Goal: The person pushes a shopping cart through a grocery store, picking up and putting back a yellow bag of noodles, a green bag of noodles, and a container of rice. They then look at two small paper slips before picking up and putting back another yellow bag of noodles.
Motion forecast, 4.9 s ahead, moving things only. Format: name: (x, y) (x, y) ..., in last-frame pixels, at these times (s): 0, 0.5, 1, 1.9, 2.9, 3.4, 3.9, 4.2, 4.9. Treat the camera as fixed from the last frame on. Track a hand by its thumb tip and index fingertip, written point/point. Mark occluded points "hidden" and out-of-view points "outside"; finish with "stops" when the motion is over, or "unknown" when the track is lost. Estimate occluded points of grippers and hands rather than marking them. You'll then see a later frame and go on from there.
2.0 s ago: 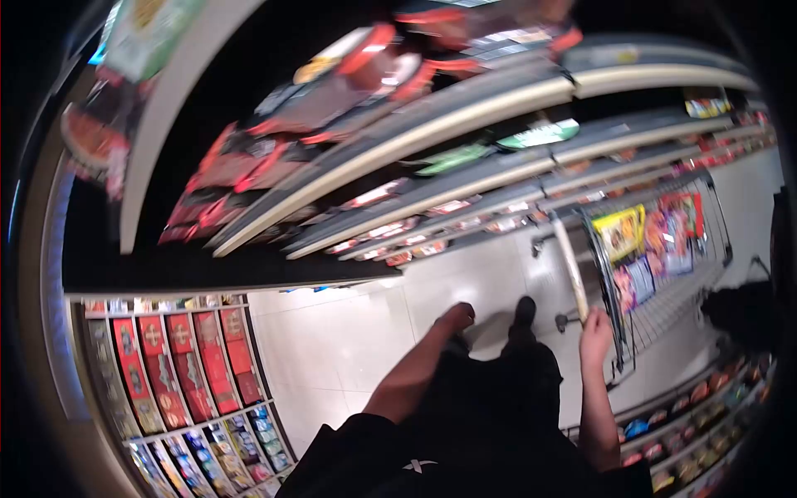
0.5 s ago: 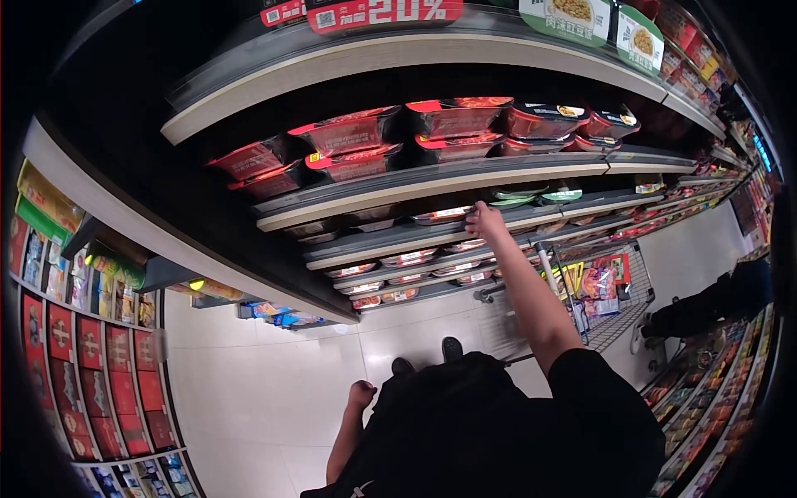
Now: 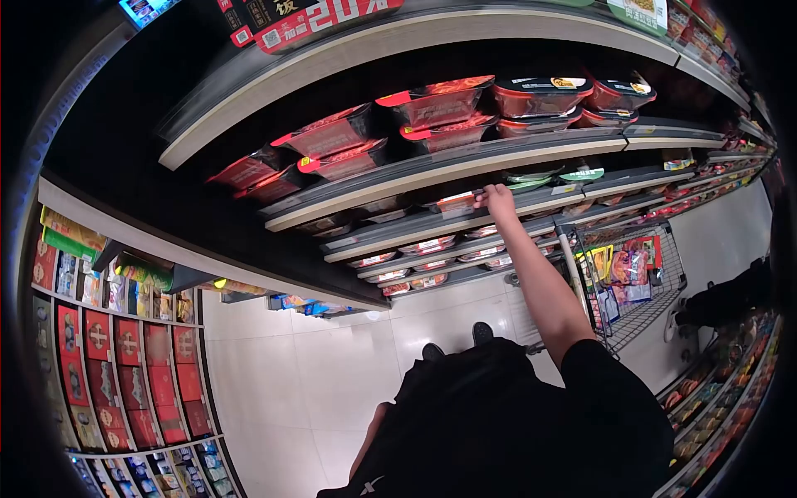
rice meal container with white and orange label: (457, 200) (470, 200) (467, 280) (449, 280) (464, 276) (460, 258) (454, 199) stops
left hand: (398, 403)/(395, 405) (404, 382)/(398, 383) (422, 307)/(425, 323) (402, 317)/(401, 339) (423, 308)/(415, 328) (402, 308)/(413, 319) (387, 396)/(388, 404) (396, 435)/(396, 442) (376, 386)/(377, 389)
right hand: (486, 185)/(483, 191) (510, 199)/(505, 210) (523, 276)/(513, 285) (512, 268)/(501, 277) (523, 274)/(513, 283) (509, 250)/(504, 260) (487, 185)/(485, 194) (487, 186)/(485, 189) (489, 185)/(487, 199)

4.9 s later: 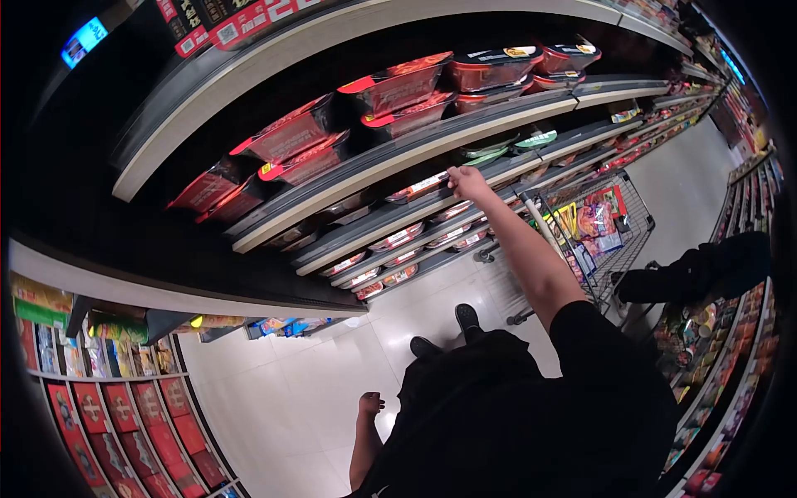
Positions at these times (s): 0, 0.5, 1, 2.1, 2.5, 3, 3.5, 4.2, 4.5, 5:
metal shopping cart: (592, 237) (592, 237) (627, 229) (656, 238) (671, 192) (681, 160) (684, 164) (685, 156) (688, 146) (695, 146)
left hand: (378, 391)/(379, 393) (400, 383)/(402, 387) (475, 262)/(467, 272) (569, 216)/(560, 218) (597, 195)/(591, 198) (628, 175)/(624, 177) (637, 160)/(632, 161) (646, 151)/(642, 152) (653, 147)/(650, 148) (662, 143)/(660, 144)
right hand: (449, 165)/(449, 179) (535, 304)/(540, 306) (588, 300)/(586, 307) (618, 308)/(617, 312) (640, 281)/(640, 286) (662, 249)/(662, 255) (671, 220)/(671, 224) (676, 200)/(676, 204) (681, 194)/(680, 197) (686, 184)/(686, 188)

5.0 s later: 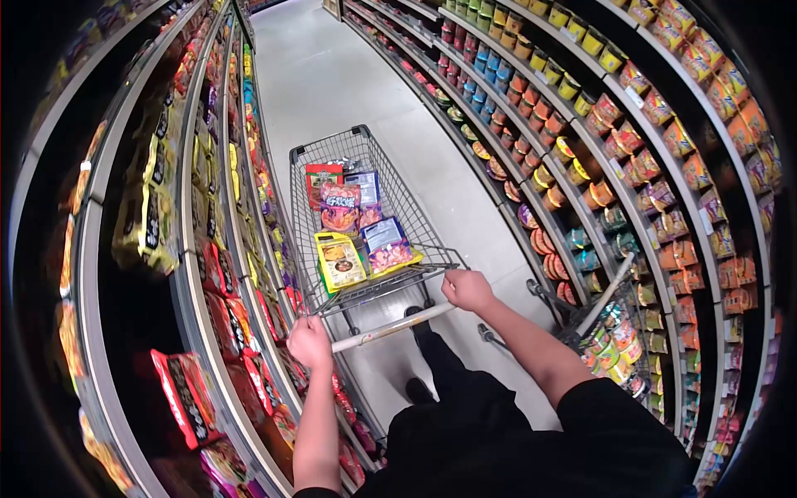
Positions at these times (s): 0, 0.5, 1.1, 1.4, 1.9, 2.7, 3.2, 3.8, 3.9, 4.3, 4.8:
metal shopping cart: (357, 227) (336, 150) (302, 99) (290, 84) (291, 60) (289, 38) (280, 29) (283, 18) (284, 16) (284, 12) (278, 8)
left hand: (310, 319)/(311, 328) (279, 234)/(280, 245) (261, 152)/(262, 160) (257, 127)/(258, 134) (260, 96)/(259, 102) (257, 68)/(256, 74) (258, 54)/(257, 58) (263, 38)/(262, 42) (263, 36)/(262, 40) (263, 31)/(262, 35) (259, 25)/(259, 27)
right hand: (446, 282)/(452, 284) (398, 200)/(404, 206) (359, 128)/(364, 132) (347, 105)/(353, 108) (338, 74)/(343, 77) (321, 47)/(325, 49) (314, 34)/(317, 35) (312, 20)/(315, 22) (312, 19)/(315, 20) (309, 15)/(312, 17) (302, 9)/(304, 11)

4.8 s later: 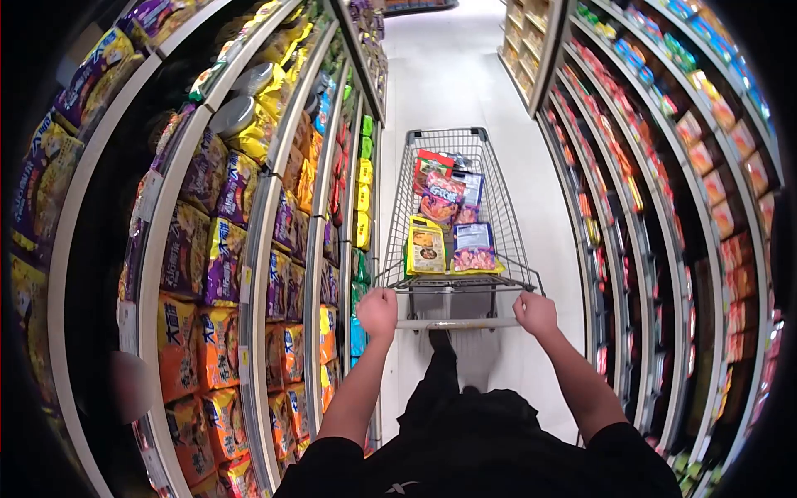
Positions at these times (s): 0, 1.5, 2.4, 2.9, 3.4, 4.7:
metal shopping cart: (451, 218) (427, 111) (419, 73) (422, 61) (422, 64) (411, 39)
left hand: (385, 291)/(384, 300) (381, 120)/(379, 129) (380, 67)/(380, 71) (391, 51)/(390, 55) (363, 26)/(359, 26) (340, 11)/(340, 13)
right hand: (518, 301)/(522, 305) (478, 115)/(483, 120) (456, 64)/(461, 67) (460, 49)/(464, 52) (458, 42)/(462, 44) (382, 22)/(383, 25)

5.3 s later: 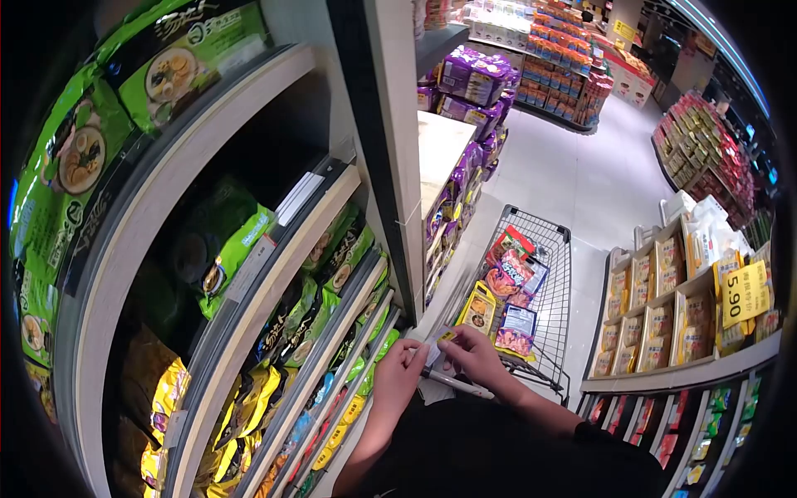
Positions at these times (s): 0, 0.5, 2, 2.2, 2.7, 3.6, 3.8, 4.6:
two small paper price slips: (430, 355) (477, 338) (466, 339) (435, 355) (398, 373) (399, 365) (398, 364) (418, 369)
left hand: (426, 349)/(423, 348) (467, 348)/(457, 357) (444, 363)/(452, 364) (422, 374)/(432, 371) (387, 391)/(394, 386) (379, 389)/(394, 391) (380, 391)/(394, 388) (407, 390)/(409, 379)
right hand: (443, 344)/(442, 342) (493, 334)/(488, 327) (494, 325)/(480, 329) (459, 339)/(449, 345) (416, 359)/(407, 351) (423, 346)/(418, 343) (423, 345)/(419, 344) (440, 357)/(428, 341)

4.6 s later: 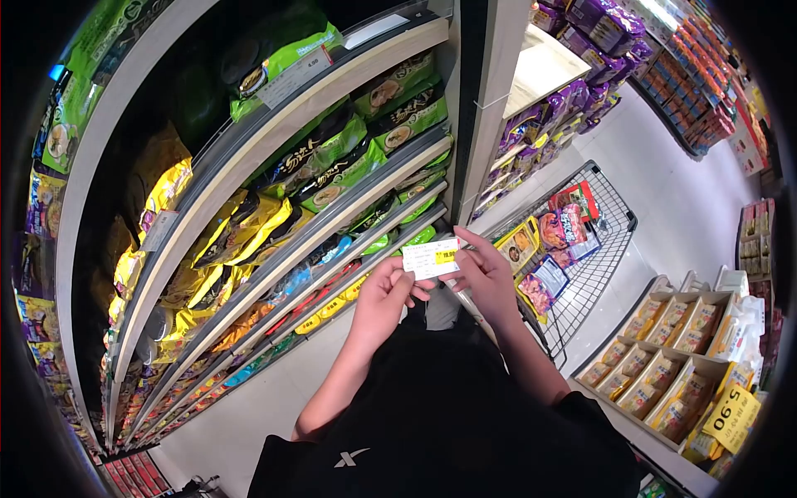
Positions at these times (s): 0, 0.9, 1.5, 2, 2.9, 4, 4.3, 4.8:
two small paper price slips: (431, 258) (447, 265) (459, 262) (425, 251) (369, 223) (427, 224) (426, 233) (403, 234)
left hand: (409, 274)/(417, 264) (419, 292)/(417, 283) (432, 286)/(433, 275) (398, 271)/(404, 261) (348, 236)/(358, 230) (402, 226)/(411, 235) (403, 238)/(412, 241) (382, 245)/(389, 243)
right hand: (460, 255)/(455, 233) (487, 254)/(477, 237) (500, 254)/(492, 234) (464, 246)/(455, 223) (407, 211)/(404, 193) (462, 220)/(462, 203) (462, 226)/(459, 209) (437, 228)/(429, 208)

